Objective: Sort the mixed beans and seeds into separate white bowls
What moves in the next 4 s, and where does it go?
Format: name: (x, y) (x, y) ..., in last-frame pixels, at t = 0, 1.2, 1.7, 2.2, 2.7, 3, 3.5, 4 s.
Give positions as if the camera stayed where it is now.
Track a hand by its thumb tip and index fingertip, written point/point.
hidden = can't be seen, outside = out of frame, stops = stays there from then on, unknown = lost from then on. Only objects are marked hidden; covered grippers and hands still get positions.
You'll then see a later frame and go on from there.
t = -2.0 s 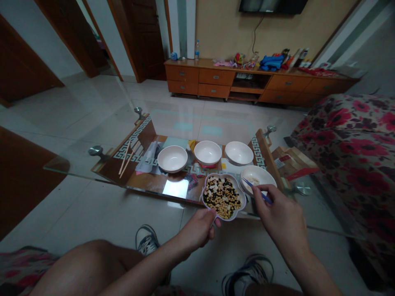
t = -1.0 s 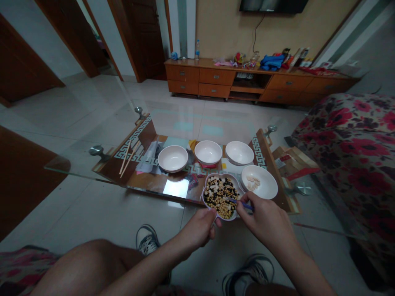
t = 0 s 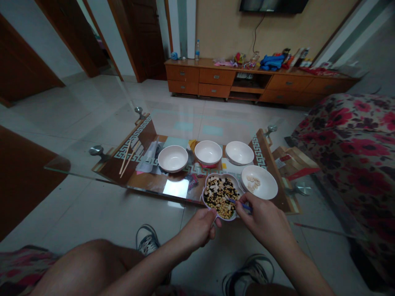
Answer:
purple tweezers: (240, 204) (238, 200) (268, 189) (255, 197) (243, 203) (239, 206) stops
right hand: (238, 203)/(241, 205) (241, 207)/(243, 206) (266, 187)/(271, 190) (249, 193)/(252, 194) (239, 201)/(243, 203) (237, 202)/(243, 206) (237, 204)/(242, 207) (236, 204)/(241, 208)

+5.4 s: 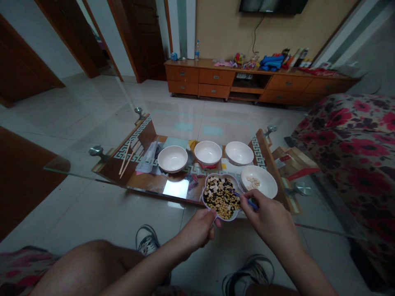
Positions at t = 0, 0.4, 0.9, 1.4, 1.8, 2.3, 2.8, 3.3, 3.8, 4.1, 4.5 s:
purple tweezers: (246, 200) (238, 205) (237, 205) (238, 204) (255, 194) (262, 192) (248, 199) (252, 201) (253, 206) stops
right hand: (242, 198)/(246, 200) (238, 204)/(241, 206) (238, 204)/(241, 207) (237, 203)/(240, 207) (251, 193)/(255, 197) (260, 190)/(264, 193) (244, 196)/(249, 200) (250, 199)/(255, 206) (251, 202)/(256, 211) stops

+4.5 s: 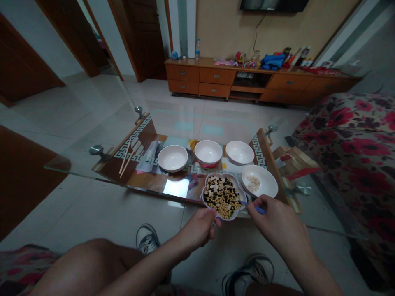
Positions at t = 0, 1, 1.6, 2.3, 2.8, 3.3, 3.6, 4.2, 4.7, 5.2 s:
purple tweezers: (252, 207) (253, 202) (265, 194) (235, 210) (231, 211) (234, 209) (233, 209) (231, 210) (230, 210) (231, 215)
right hand: (250, 203)/(255, 211) (250, 198)/(253, 205) (263, 191)/(267, 195) (235, 208)/(238, 211) (233, 211)/(235, 212) (235, 208)/(238, 210) (234, 209)/(238, 211) (231, 208)/(234, 211) (231, 210)/(235, 213) (233, 214)/(235, 216)

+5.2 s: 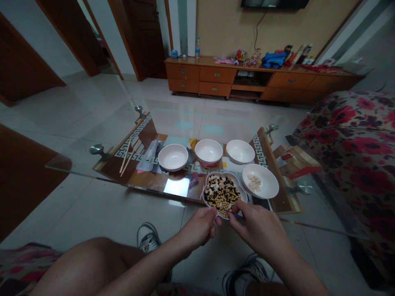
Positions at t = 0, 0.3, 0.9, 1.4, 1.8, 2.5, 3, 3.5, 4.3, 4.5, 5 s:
purple tweezers: (232, 214) (232, 208) (236, 209) (242, 205) (271, 190) (249, 197) (234, 202) (229, 201) stops
right hand: (233, 213)/(236, 215) (232, 207)/(235, 210) (235, 206)/(239, 210) (239, 201)/(242, 204) (267, 189)/(273, 193) (244, 193)/(248, 196) (232, 199)/(235, 200) (228, 199)/(229, 202) (229, 198)/(230, 201) (227, 199)/(229, 201) (226, 200)/(227, 201)

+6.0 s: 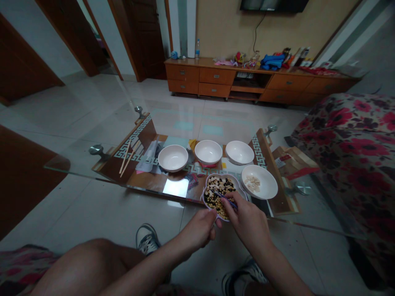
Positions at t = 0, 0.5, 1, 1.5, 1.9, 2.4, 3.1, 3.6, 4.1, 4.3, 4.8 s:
purple tweezers: (226, 200) (229, 198) (229, 195) (257, 186) (259, 188) (236, 199) (230, 201) (229, 199) (230, 199) (240, 194) (265, 186)
right hand: (225, 200)/(225, 199) (228, 197)/(229, 196) (228, 197)/(229, 198) (256, 187)/(258, 186) (256, 187)/(259, 187) (234, 197)/(235, 198) (229, 201)/(229, 201) (229, 201)/(229, 201) (230, 200)/(229, 199) (237, 194)/(237, 193) (261, 185)/(264, 185)

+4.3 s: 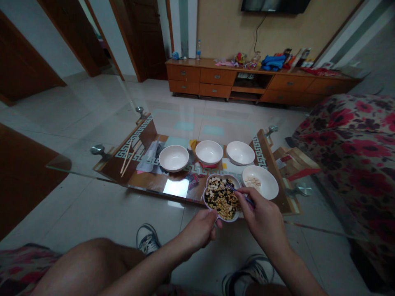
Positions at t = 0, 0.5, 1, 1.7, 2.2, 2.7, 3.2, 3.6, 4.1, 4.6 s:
purple tweezers: (241, 194) (266, 187) (243, 194) (237, 197) (236, 195) (234, 196) stops
right hand: (238, 195)/(238, 193) (262, 186)/(265, 185) (242, 194)/(244, 195) (236, 196)/(237, 197) (236, 196)/(235, 195) (236, 199)/(233, 194) (234, 198)/(232, 196) (235, 196)/(233, 193) (233, 194)/(234, 195) (232, 196)/(231, 196)

